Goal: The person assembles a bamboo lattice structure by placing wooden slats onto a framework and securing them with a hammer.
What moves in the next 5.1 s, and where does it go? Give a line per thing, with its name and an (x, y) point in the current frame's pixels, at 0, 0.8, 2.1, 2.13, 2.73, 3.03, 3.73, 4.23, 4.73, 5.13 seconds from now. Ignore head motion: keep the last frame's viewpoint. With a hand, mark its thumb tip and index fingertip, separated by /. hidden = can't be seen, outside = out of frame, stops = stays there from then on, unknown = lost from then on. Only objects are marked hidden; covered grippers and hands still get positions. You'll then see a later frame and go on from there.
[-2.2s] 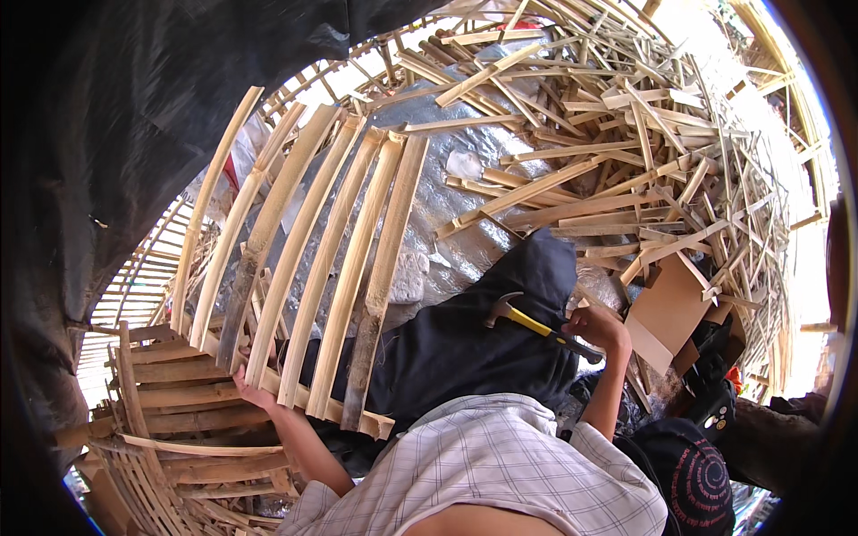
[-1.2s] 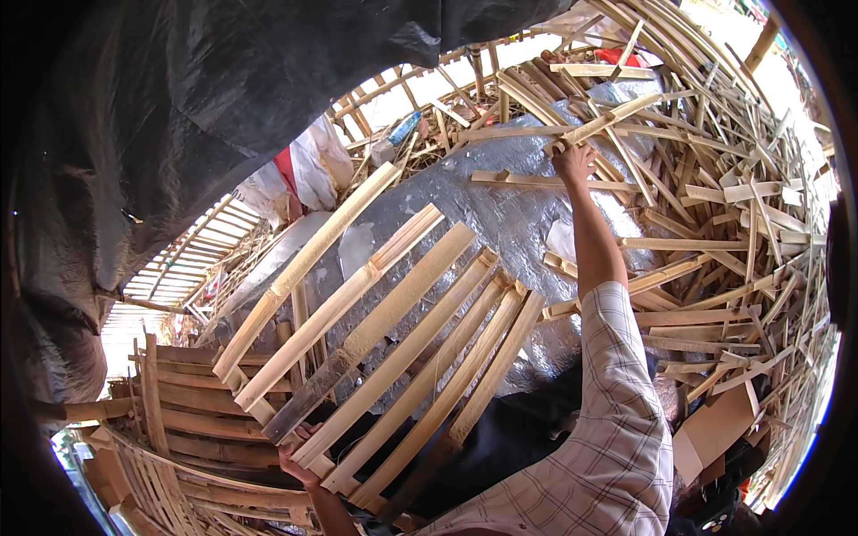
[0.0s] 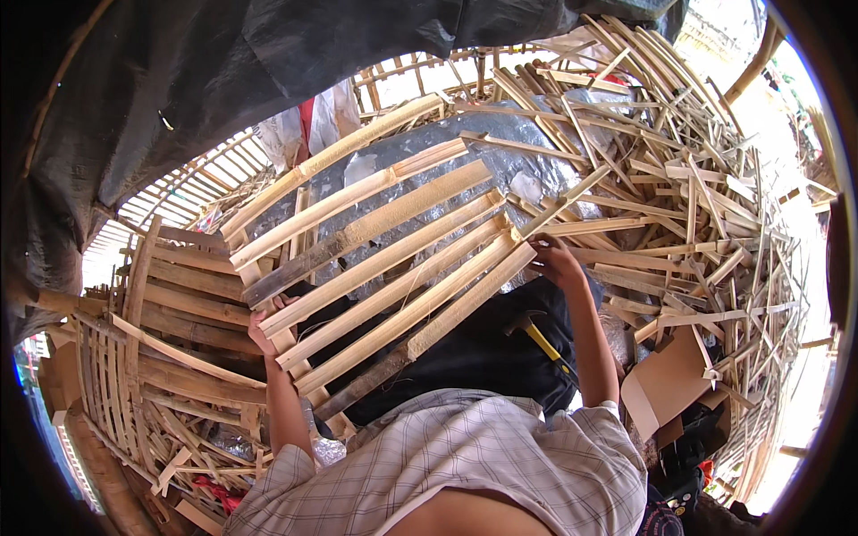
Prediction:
slatted bamboo panel: (382, 261) (433, 222) (553, 176) (560, 177) (555, 165) (550, 168) (469, 186) (478, 189) (480, 194) (488, 192)
pale bamboo strip: (566, 201) (568, 216) (568, 216) (568, 216) (567, 237) (513, 224) (481, 263) (483, 265) (486, 273) (498, 268)
left hand: (259, 310)/(274, 305) (318, 157)/(333, 168) (475, 227)/(475, 222) (489, 242)/(488, 234) (522, 264)/(527, 255) (460, 238)/(473, 232) (410, 248)/(416, 245) (420, 244)/(426, 249) (421, 249)/(419, 245) (429, 241)/(425, 241)
right hand: (534, 247)/(534, 236) (590, 288)/(561, 277) (545, 215)/(568, 215) (549, 214)/(571, 216) (551, 196)/(573, 196) (540, 199)/(562, 199) (450, 231)/(468, 226) (468, 256)/(476, 248) (521, 277)/(520, 270) (587, 223)/(596, 223)

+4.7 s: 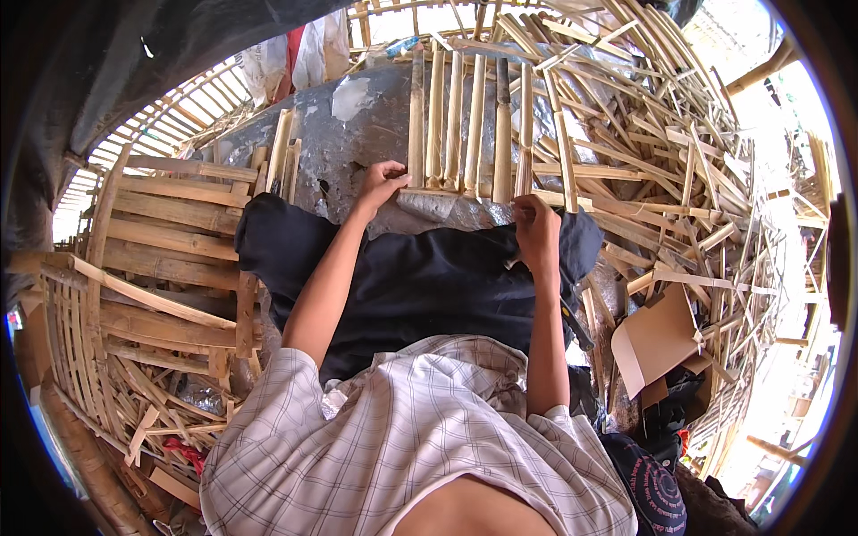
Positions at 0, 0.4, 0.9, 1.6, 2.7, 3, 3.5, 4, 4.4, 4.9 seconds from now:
left hand: (411, 176)/(408, 172) (420, 168)/(414, 169) (413, 171)/(411, 170) (417, 174)/(414, 172) (399, 167)/(397, 163) (411, 168)/(397, 144) (426, 193)/(435, 171) (424, 192)/(434, 170) (423, 190)/(433, 169) (415, 188)/(427, 164)
right hand: (520, 209)/(520, 201) (586, 166)/(594, 168) (428, 179)/(428, 160) (454, 184)/(451, 179) (475, 186)/(475, 159) (456, 190)/(455, 174) (470, 190)/(465, 175) (489, 189)/(488, 160) (505, 204)/(506, 174) (520, 206)/(522, 171)

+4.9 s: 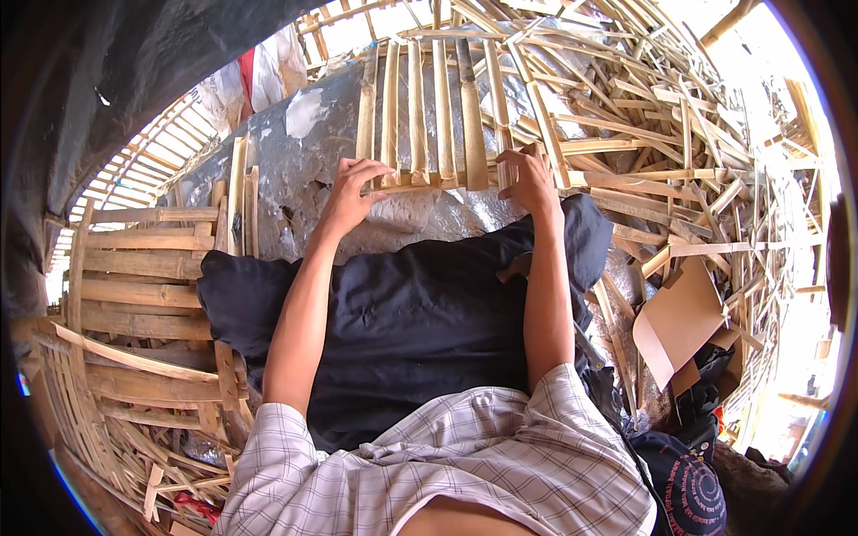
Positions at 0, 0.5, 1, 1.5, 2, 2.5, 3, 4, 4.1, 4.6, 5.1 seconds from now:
whitish stone block: (402, 210) (402, 210) (402, 210) (402, 210) (399, 211) (402, 208) (381, 199) stops
left hand: (386, 198)/(394, 169) (384, 197)/(391, 169) (383, 192)/(387, 159) (380, 223)/(352, 163) (384, 224)/(373, 163) (382, 224)/(376, 168) (359, 210)/(350, 150) (371, 192)/(364, 153) stops
right hand: (508, 199)/(504, 160) (544, 181)/(545, 151) (562, 184)/(555, 163) (455, 175)/(449, 151) (420, 187)/(402, 167) (411, 189)/(398, 164) (407, 190)/(393, 163) (417, 184)/(402, 161) (417, 184)/(402, 163) (421, 181)/(406, 164) (421, 173)/(406, 165)

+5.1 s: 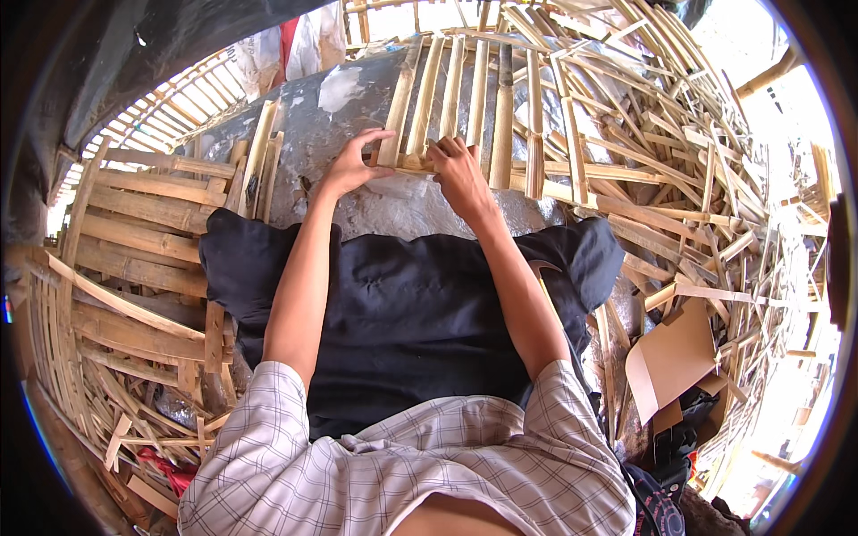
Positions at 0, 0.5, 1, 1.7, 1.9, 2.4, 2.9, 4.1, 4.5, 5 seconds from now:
yellow-handled claw hammer: (552, 306) (552, 306) (552, 306) (552, 306) (552, 306) (552, 306) (552, 306) (563, 243) (457, 139) (444, 156)
left hand: (394, 177)/(395, 134) (386, 169)/(384, 153) (354, 124)/(351, 102) (282, 114)/(341, 100) (247, 150)/(257, 143) (252, 187)/(247, 178) (246, 183)/(244, 184) (390, 153)/(387, 148) stops
right hand: (445, 168)/(432, 157) (441, 171)/(431, 157) (430, 172)/(426, 146) (426, 158)/(420, 127) (461, 147)/(456, 127) (474, 152)/(462, 135) (479, 151)/(468, 136) (555, 280)/(550, 266) (454, 168)/(455, 164) (456, 193)/(459, 178)

